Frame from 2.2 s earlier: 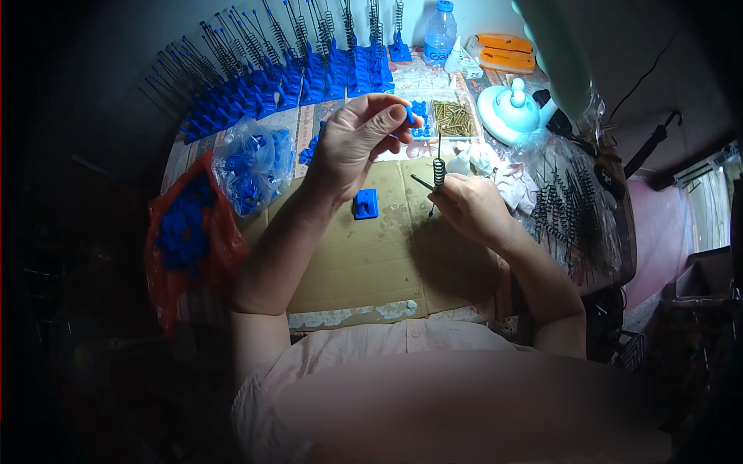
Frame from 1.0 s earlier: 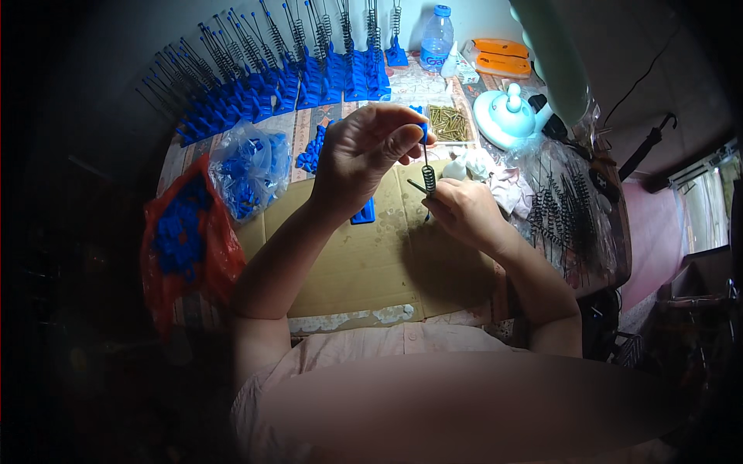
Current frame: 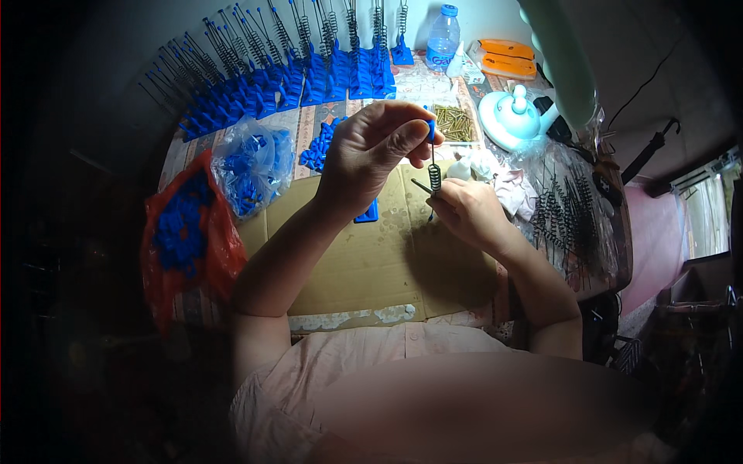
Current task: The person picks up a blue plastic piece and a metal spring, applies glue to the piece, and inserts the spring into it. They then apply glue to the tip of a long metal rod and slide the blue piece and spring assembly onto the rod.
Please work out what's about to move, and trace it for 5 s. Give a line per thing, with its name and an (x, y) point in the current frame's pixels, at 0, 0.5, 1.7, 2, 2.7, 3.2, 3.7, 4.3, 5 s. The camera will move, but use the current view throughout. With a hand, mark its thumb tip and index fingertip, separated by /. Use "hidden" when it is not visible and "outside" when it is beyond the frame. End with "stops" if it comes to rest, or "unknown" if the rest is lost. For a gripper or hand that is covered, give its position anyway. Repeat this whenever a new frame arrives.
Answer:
small blue plastic cone sleeve: (431, 131) (433, 133) (433, 130) (431, 129) (431, 128) (435, 130) (436, 135) (433, 129) (419, 116)
left hand: (420, 129)/(427, 118) (422, 131)/(427, 119) (428, 137)/(430, 120) (421, 128)/(430, 117) (421, 122)/(429, 116) (429, 137)/(431, 118) (427, 134)/(433, 121) (427, 132)/(428, 118) (412, 113)/(415, 105)

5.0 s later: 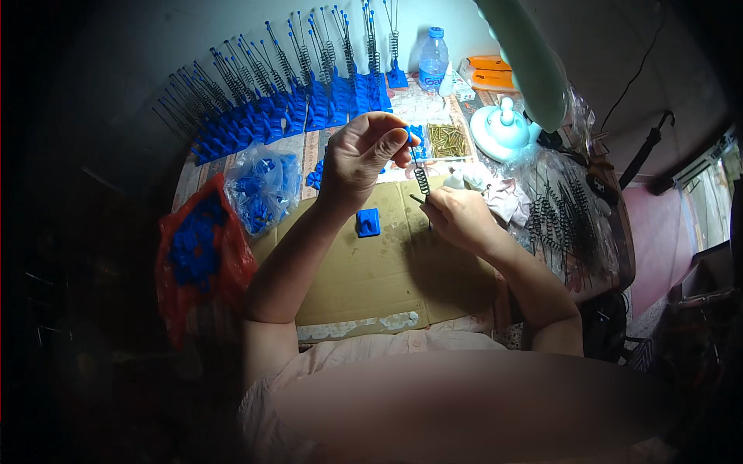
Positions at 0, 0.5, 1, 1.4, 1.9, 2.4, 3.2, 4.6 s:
black coiled spring rod with blue tip: (423, 182) (421, 183) (422, 185) (430, 205) (436, 210) (435, 219) (433, 218) (432, 214)
small blue plastic cone sleeve: (409, 136) (408, 141) (415, 162) (428, 189) (434, 204) (436, 208) (437, 207) (433, 200)
left hand: (401, 133)/(404, 125) (402, 142)/(407, 130) (410, 165)/(410, 152) (424, 195)/(424, 180) (430, 210)/(433, 194) (433, 214)/(440, 197) (435, 214)/(436, 201) (436, 209)/(434, 198)
right hand: (424, 207)/(438, 209) (424, 206)/(438, 210) (423, 209)/(438, 212) (428, 219)/(436, 216) stops

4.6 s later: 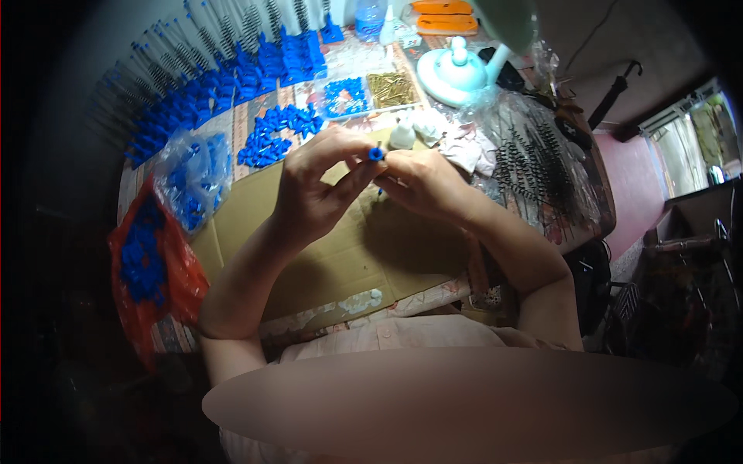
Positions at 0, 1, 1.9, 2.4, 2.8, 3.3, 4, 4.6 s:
black coiled spring rod with blue tip: (380, 172) (399, 175) (384, 206) (385, 208) (398, 204) (411, 179) (384, 192) (388, 204)
small blue plastic cone sleeve: (375, 154) (326, 129) (323, 211) (339, 214) (359, 208) (361, 194) (361, 175) (360, 174)
left hand: (379, 165)/(375, 152) (328, 136)/(338, 123) (326, 213)/(330, 205) (336, 215)/(342, 211) (355, 211)/(363, 209) (354, 216)/(359, 202) (298, 192)/(297, 181) (315, 185)/(310, 176)
right hand: (379, 180)/(381, 173) (366, 186)/(368, 144) (357, 226)/(349, 208) (364, 224)/(357, 207) (375, 219)/(367, 204) (379, 197)/(375, 184) (387, 196)/(380, 189) (411, 142)/(424, 129)

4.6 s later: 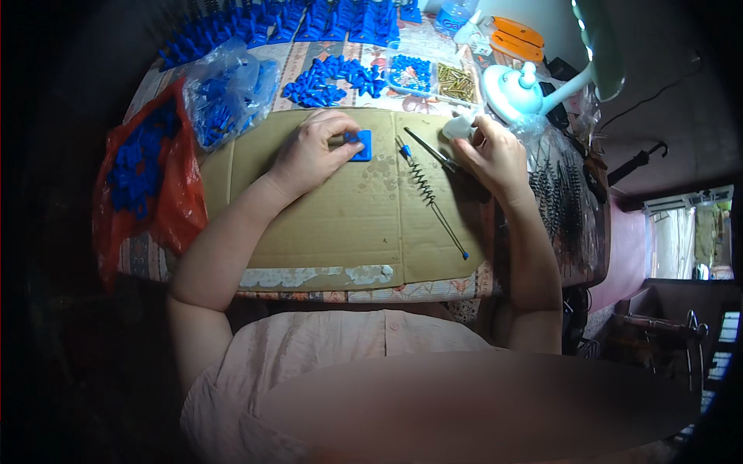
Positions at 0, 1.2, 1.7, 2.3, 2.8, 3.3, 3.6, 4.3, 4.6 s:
blue square plastic base: (359, 145) (366, 159) stops
small white glue bottle: (457, 128) (430, 159) (430, 158) (430, 157) (429, 157) (427, 158) (426, 158) (427, 157) (435, 153)
left hand: (355, 146)/(353, 135) (367, 157)/(361, 152) stops
right hand: (459, 139)/(476, 132) (433, 173)/(428, 149) (433, 172)/(427, 147) (433, 171)/(426, 146) (431, 170)/(424, 146) (429, 169)/(423, 146) (430, 169)/(424, 146) stops

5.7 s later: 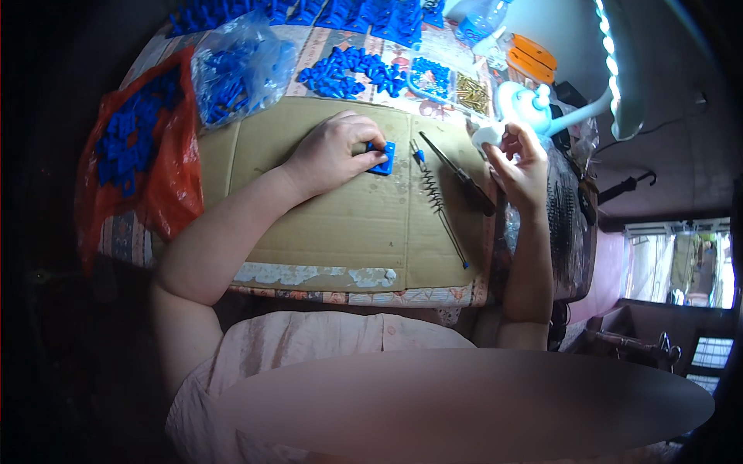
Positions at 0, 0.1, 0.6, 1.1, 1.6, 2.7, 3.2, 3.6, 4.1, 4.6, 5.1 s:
black coiled spring rod with blue tip: (433, 194) (433, 194) (433, 194) (433, 194) (439, 191) (468, 217) (462, 206) (471, 201) (473, 186) (454, 132) (443, 130)
small blue plastic cone sleeve: (418, 155) (418, 155) (418, 155) (418, 155) (423, 157) (414, 207) (415, 208) (418, 202) (425, 190) (408, 146) (401, 144)
small white glue bottle: (488, 137) (486, 138) (473, 142) (474, 142) (474, 142) (474, 142) (474, 142) (474, 142) (474, 142) hidden hidden
left hand: (379, 158)/(376, 150) (379, 157)/(377, 148) (381, 163)/(380, 144) (363, 148)/(380, 130) (381, 145)/(393, 131) (409, 210)/(409, 201) (406, 209)/(406, 198) (403, 204)/(407, 197) (392, 166)/(397, 154) (379, 165)/(382, 134) (375, 166)/(381, 144)
right hand: (486, 147)/(494, 132) (485, 146)/(493, 133) (477, 150)/(487, 138) (443, 196)/(455, 185) (439, 201)/(453, 196) (419, 220)/(419, 197) (416, 216)/(423, 200) (421, 209)/(427, 195) (430, 195)/(433, 186) (414, 151)/(421, 144) (408, 149)/(419, 144)

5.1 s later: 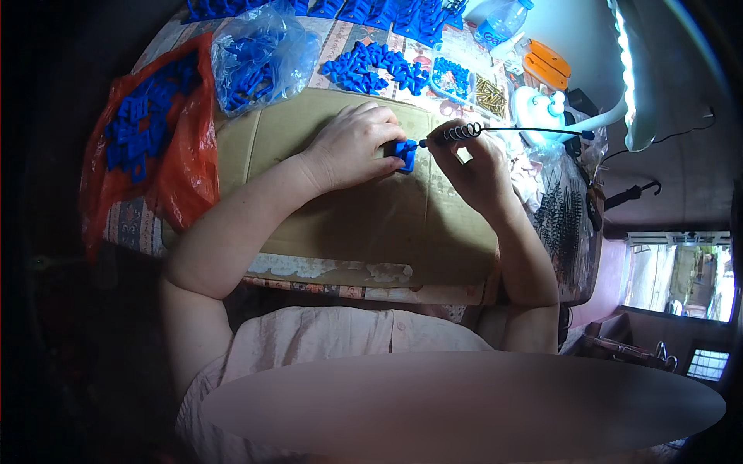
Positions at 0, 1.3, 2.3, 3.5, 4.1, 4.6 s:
black coiled spring rod with blue tip: (466, 131) (451, 124) (453, 122) (449, 108) (449, 109) (477, 110)
small blue plastic cone sleeve: (423, 143) (411, 147) (414, 145) (414, 133) (415, 132) (431, 127)
left hand: (393, 163)/(400, 141) (403, 157)/(397, 144) (401, 152)/(399, 144) (398, 148)/(400, 134) (404, 144)/(398, 135) (404, 145)/(400, 138)
right hand: (429, 147)/(439, 143) (425, 145)/(434, 144) (425, 143)/(434, 140) (425, 126)/(433, 127) (428, 127)/(437, 130) (442, 125)/(439, 121)

